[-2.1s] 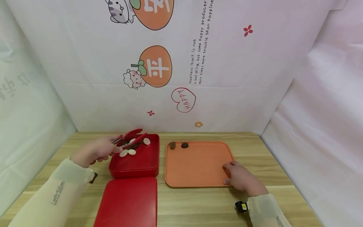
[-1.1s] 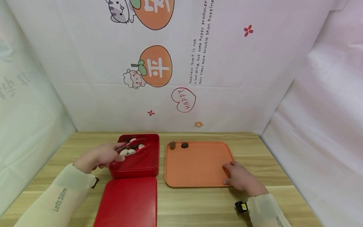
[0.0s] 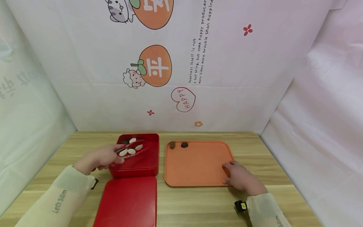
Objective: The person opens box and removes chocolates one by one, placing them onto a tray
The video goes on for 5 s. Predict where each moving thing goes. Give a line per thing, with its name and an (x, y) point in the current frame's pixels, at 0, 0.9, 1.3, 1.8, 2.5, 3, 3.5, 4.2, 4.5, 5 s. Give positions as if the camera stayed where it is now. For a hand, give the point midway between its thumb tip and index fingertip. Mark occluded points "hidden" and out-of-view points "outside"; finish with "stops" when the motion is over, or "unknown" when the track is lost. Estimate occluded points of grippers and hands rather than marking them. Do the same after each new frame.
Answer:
red kitchen tongs: (125, 151) (124, 154) (122, 153) (121, 154) (124, 150) (134, 146) (160, 142) (185, 154) (187, 157) (191, 157)
white oval chocolate: (139, 148) (139, 150) (139, 150) (141, 148) (145, 141) (155, 135) (177, 124) (196, 139) (199, 141) (201, 143)
left hand: (128, 153) (127, 155) (123, 155) (123, 156) (126, 152) (134, 149) (162, 145) (190, 155) (193, 159) (196, 157)

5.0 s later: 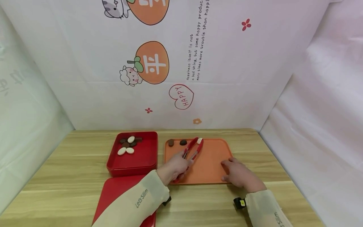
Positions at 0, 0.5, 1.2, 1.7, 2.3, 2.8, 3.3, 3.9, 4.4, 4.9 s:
red kitchen tongs: (189, 155) (197, 154) (195, 156) (180, 149) (121, 135) (113, 146) (114, 150) stops
left hand: (194, 155) (201, 154) (199, 156) (184, 149) (127, 135) (117, 147) (117, 150) stops

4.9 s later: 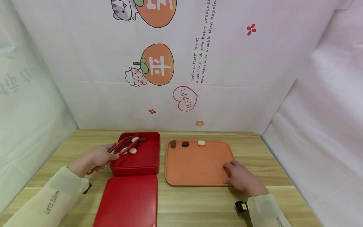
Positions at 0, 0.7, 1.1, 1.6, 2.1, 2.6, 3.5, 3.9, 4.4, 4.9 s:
red kitchen tongs: (118, 150) (117, 149) (119, 146) (140, 142) (173, 146) (193, 151) (199, 152) stops
white oval chocolate: (135, 139) (135, 139) (137, 135) (160, 132) (192, 135) (209, 141) (212, 144) stops
left hand: (122, 150) (121, 149) (122, 146) (143, 146) (177, 146) (199, 151) (204, 153) stops

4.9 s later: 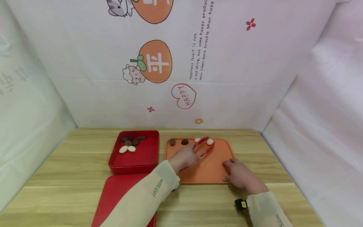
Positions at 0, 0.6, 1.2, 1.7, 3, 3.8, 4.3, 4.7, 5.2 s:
red kitchen tongs: (197, 150) (196, 150) (196, 150) (186, 142) (110, 154) (114, 153) stops
left hand: (202, 152) (201, 150) (200, 150) (189, 142) (111, 155) (115, 154) stops

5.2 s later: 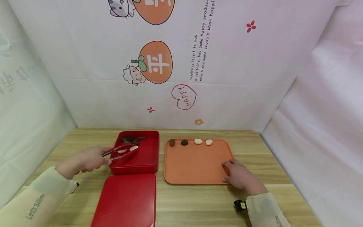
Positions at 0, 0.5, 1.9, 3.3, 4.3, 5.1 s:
red kitchen tongs: (115, 154) (118, 148) (197, 147) (209, 150) (199, 141) (137, 140)
white oval chocolate: (134, 148) (140, 139) (213, 139) (220, 143) stops
left hand: (116, 156) (121, 150) (200, 147) (212, 152) (201, 141) (140, 142)

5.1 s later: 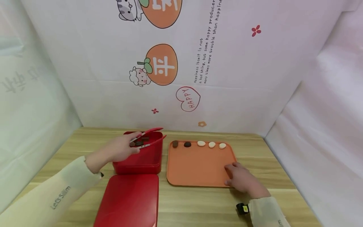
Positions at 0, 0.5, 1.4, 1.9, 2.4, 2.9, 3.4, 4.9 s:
red kitchen tongs: (142, 140) (129, 144) (132, 146) (135, 147) (135, 147) (137, 149) (135, 144) (158, 148)
brown rectangular chocolate: (145, 139) (145, 139) (152, 142) (153, 142) (152, 143) (153, 143) (154, 138) (176, 146)
left hand: (144, 142) (128, 146) (132, 148) (135, 148) (136, 149) (138, 150) (136, 147) (160, 150)

